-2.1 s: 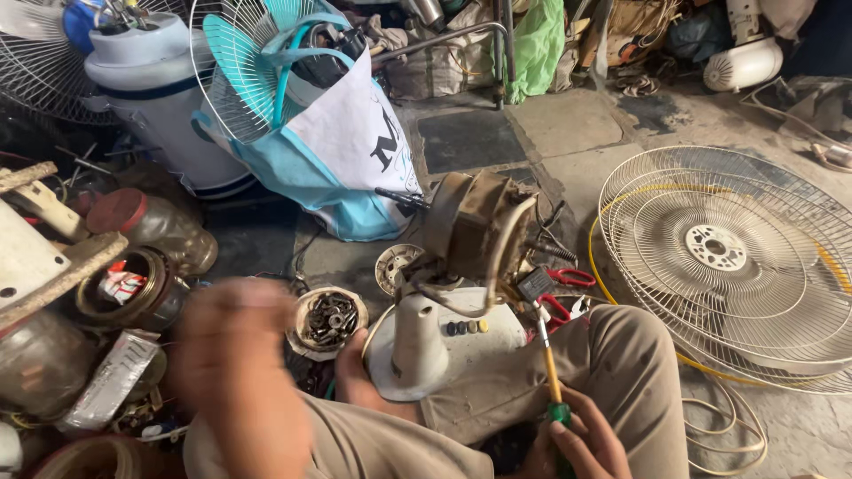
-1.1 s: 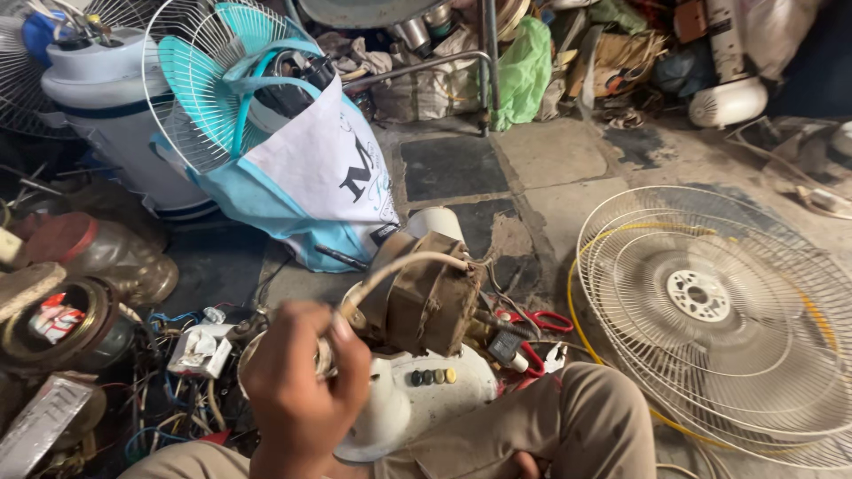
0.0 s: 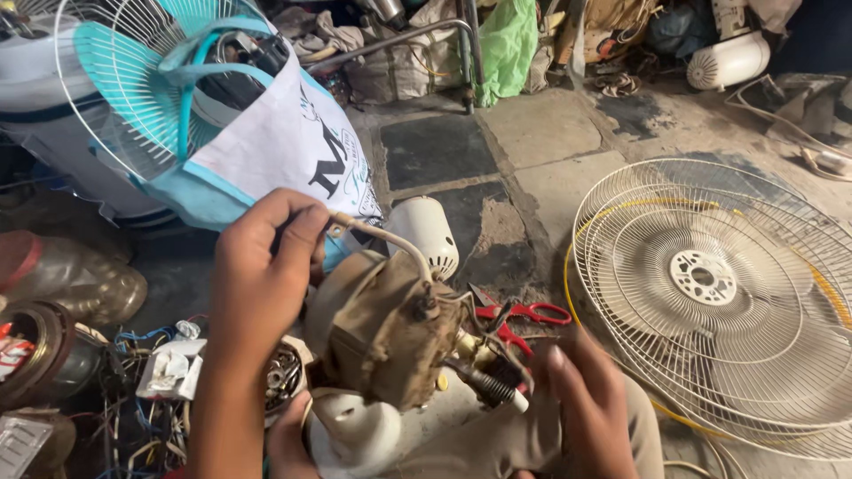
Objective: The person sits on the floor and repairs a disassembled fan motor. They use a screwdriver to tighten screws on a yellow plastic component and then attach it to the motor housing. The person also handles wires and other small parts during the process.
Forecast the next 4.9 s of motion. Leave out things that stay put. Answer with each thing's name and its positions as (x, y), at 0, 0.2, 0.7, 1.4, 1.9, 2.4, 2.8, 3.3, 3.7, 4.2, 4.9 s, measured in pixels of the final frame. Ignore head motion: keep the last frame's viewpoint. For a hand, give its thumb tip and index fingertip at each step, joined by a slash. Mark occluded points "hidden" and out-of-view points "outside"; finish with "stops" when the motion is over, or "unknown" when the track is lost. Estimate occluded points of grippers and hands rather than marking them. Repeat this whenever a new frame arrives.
dusty metal fan motor with wires: (386, 326) (389, 328) (389, 316) (382, 308) (382, 309) (382, 311) (384, 310) (389, 308) (389, 306) (387, 309) (381, 303)
yellowish plastic gearbox with black capacitor: (495, 375) (496, 399) outside outside outside outside outside outside outside outside outside
left hand: (324, 209)/(330, 225) (345, 200)/(354, 215) (346, 189)/(355, 208) (339, 185)/(347, 204) (339, 187)/(347, 207) (335, 189)/(343, 208) (337, 186)/(345, 210) (337, 193)/(348, 218) (338, 195)/(343, 212) (336, 189)/(344, 217) (326, 202)/(332, 214)
right hand: (548, 366)/(542, 356) (546, 402)/(492, 341) (596, 415)/(552, 373) (584, 452)/(586, 353) (586, 435)/(590, 373) (582, 448)/(629, 400) (576, 448)/(620, 400) (548, 462)/(578, 407) (547, 473)/(577, 417) (560, 437)/(559, 417) (555, 476)/(550, 473)

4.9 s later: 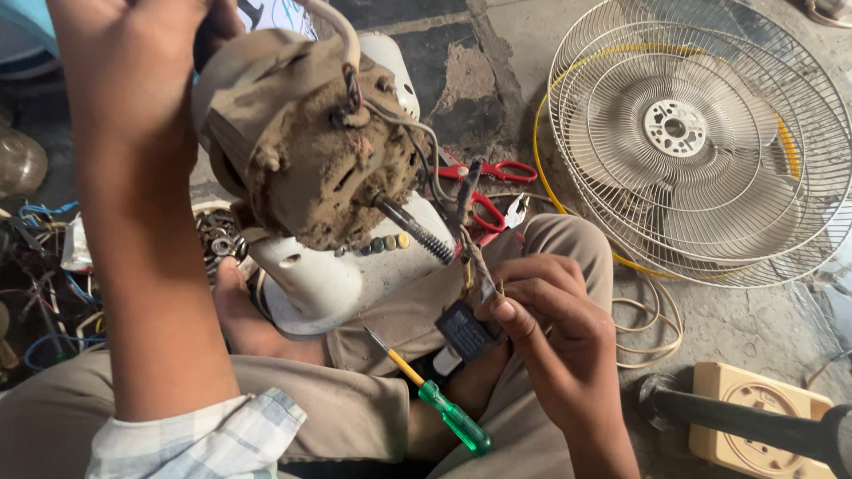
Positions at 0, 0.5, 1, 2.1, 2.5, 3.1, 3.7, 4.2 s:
dusty metal fan motor with wires: (306, 138) (296, 133) (312, 139) (326, 141) (331, 142) (325, 143) (323, 125) (350, 123)
yellowish plastic gearbox with black capacitor: (465, 330) (461, 326) (443, 311) (369, 209) stops
left hand: outside outside outside outside outside outside (176, 137)/(179, 118) (212, 188)/(220, 172)
right hand: (493, 307)/(489, 306) (491, 316)/(491, 307) (481, 313)/(486, 305) (515, 182)/(511, 156) (503, 142)/(490, 143) (539, 184)/(519, 176) (442, 295)/(444, 279) (435, 296)/(434, 286)

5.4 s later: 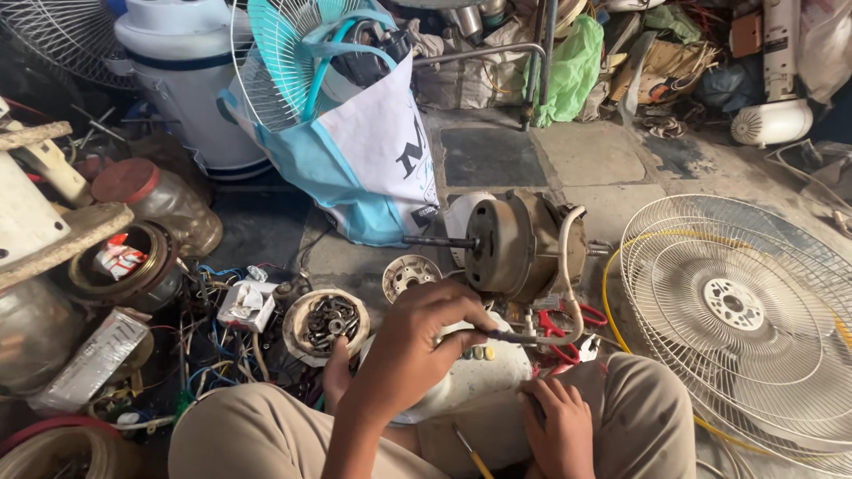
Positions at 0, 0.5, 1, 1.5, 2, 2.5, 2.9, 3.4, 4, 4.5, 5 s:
dusty metal fan motor with wires: (522, 246) (523, 245) (532, 244) (542, 247) (528, 244) (535, 243) (537, 243) (506, 265) (531, 259) (488, 247) (483, 254)
green-handled screwdriver: (482, 467) (482, 467) (482, 467) (482, 467) (482, 467) (482, 467) (482, 467) (482, 467) (482, 467) (501, 469) (500, 478)
yellowish plastic gearbox with black capacitor: (567, 311) (567, 311) (567, 311) (567, 311) (567, 311) (567, 311) (567, 311) (567, 311) (567, 311) (567, 311) (439, 378)
left hand: (481, 340)/(485, 322) (446, 287)/(453, 280) (408, 255)/(407, 226) (424, 251)/(423, 231) (415, 249)/(412, 244) (415, 252)/(407, 246) (420, 252)/(410, 249) (417, 202)/(412, 219) (533, 308)/(492, 204) (421, 242)/(432, 186) (389, 349)/(408, 338)
right hand: (522, 399)/(524, 388) (522, 400)/(525, 391) (521, 400)/(521, 391) (520, 403)/(521, 394) (527, 378)/(560, 348) (491, 294)/(598, 262) (492, 296)/(599, 267) (427, 389)/(521, 332) outside/(383, 471) (487, 473)/(481, 452) (459, 420)/(474, 355)

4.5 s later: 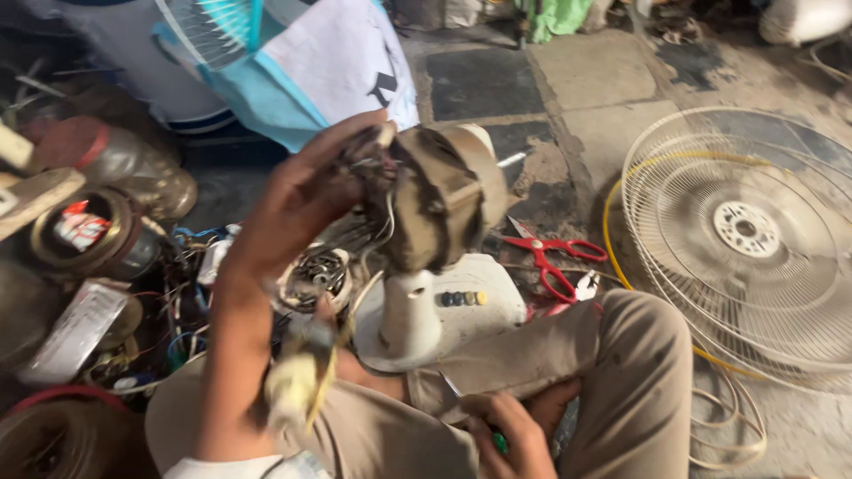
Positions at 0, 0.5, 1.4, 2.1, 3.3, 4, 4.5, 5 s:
green-handled screwdriver: (486, 423) (477, 433) (450, 466) stops
yellowish plastic gearbox with black capacitor: (298, 379) (389, 347) (407, 365) (434, 371) (431, 374) (433, 368) stops
left hand: (361, 197)/(377, 131) (344, 316)/(369, 303) (418, 396)/(402, 317) (413, 399)/(414, 324) (409, 393)/(411, 325) (428, 410)/(410, 324) (419, 402)/(412, 320) (418, 399)/(411, 319)
right hand: (477, 424)/(470, 405) (430, 382)/(444, 315) (481, 348)/(454, 334) (452, 380)/(450, 353) (451, 373)/(445, 352) (453, 358)/(442, 346) (453, 359)/(443, 342) (445, 367)/(441, 346)

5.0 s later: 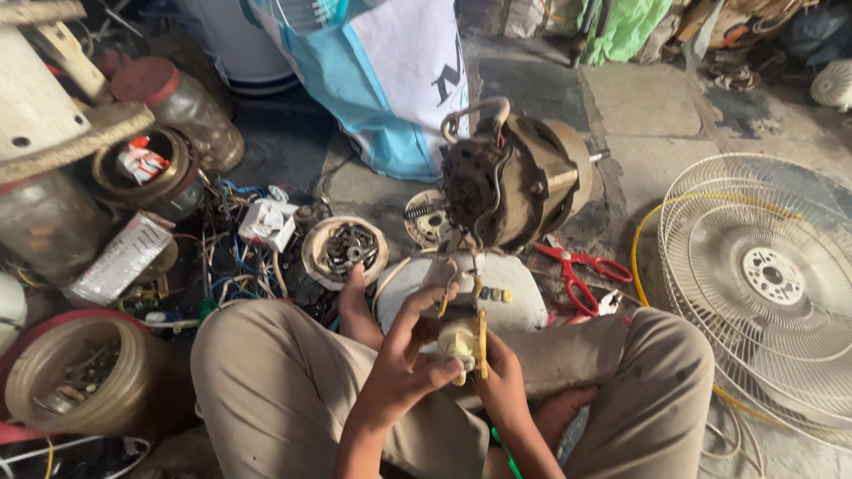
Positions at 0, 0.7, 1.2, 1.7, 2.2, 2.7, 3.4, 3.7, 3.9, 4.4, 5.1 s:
yellowish plastic gearbox with black capacitor: (461, 341) (473, 364) (463, 359) (441, 282) (441, 282) (441, 282) (441, 282) (426, 322) (432, 335) (476, 335) (476, 335)
left hand: (456, 367)/(450, 294) (473, 418)/(459, 330) (430, 303)/(403, 260) (438, 230)/(436, 219) (412, 168)/(420, 174) (415, 134)/(418, 131) (408, 170)/(420, 156) (413, 241)/(420, 223) (407, 298)/(410, 274) (402, 371)/(393, 339) (369, 431)/(376, 409)
right hand: (462, 350)/(459, 330) (504, 348)/(498, 313) (473, 320)/(469, 297) (454, 286)/(485, 201) (445, 232)/(463, 211) (435, 220)/(460, 200) (497, 324)/(518, 274) (427, 365)/(452, 294) (433, 368)/(442, 310) (639, 361)/(649, 319) outside

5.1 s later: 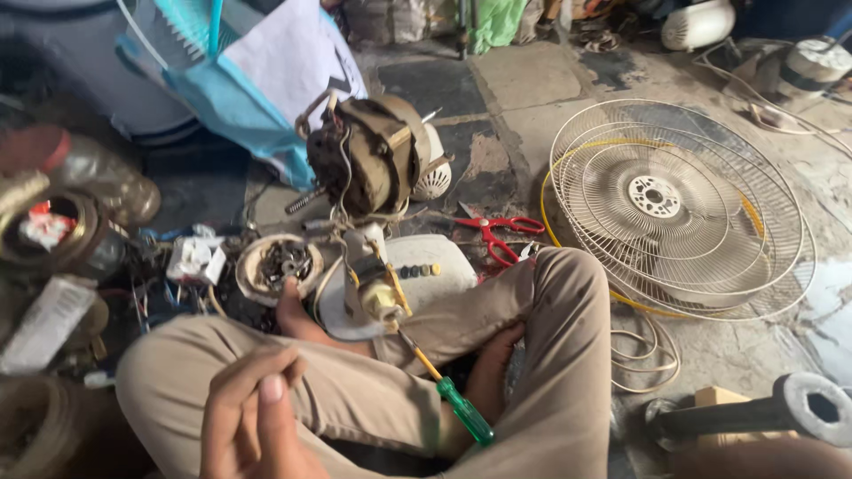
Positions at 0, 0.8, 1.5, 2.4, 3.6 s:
yellowish plastic gearbox with black capacitor: (378, 293) (378, 293) (386, 270) (324, 366) (378, 309)
left hand: (271, 381)/(278, 364) (210, 383)/(107, 378) (382, 291)/(324, 253) (350, 319)/(311, 278) (384, 329)/(357, 304)
right hand: (612, 414)/(597, 379) (524, 353)/(582, 308) (423, 421)/(434, 370) (379, 288)/(369, 305) (503, 288)/(492, 295)

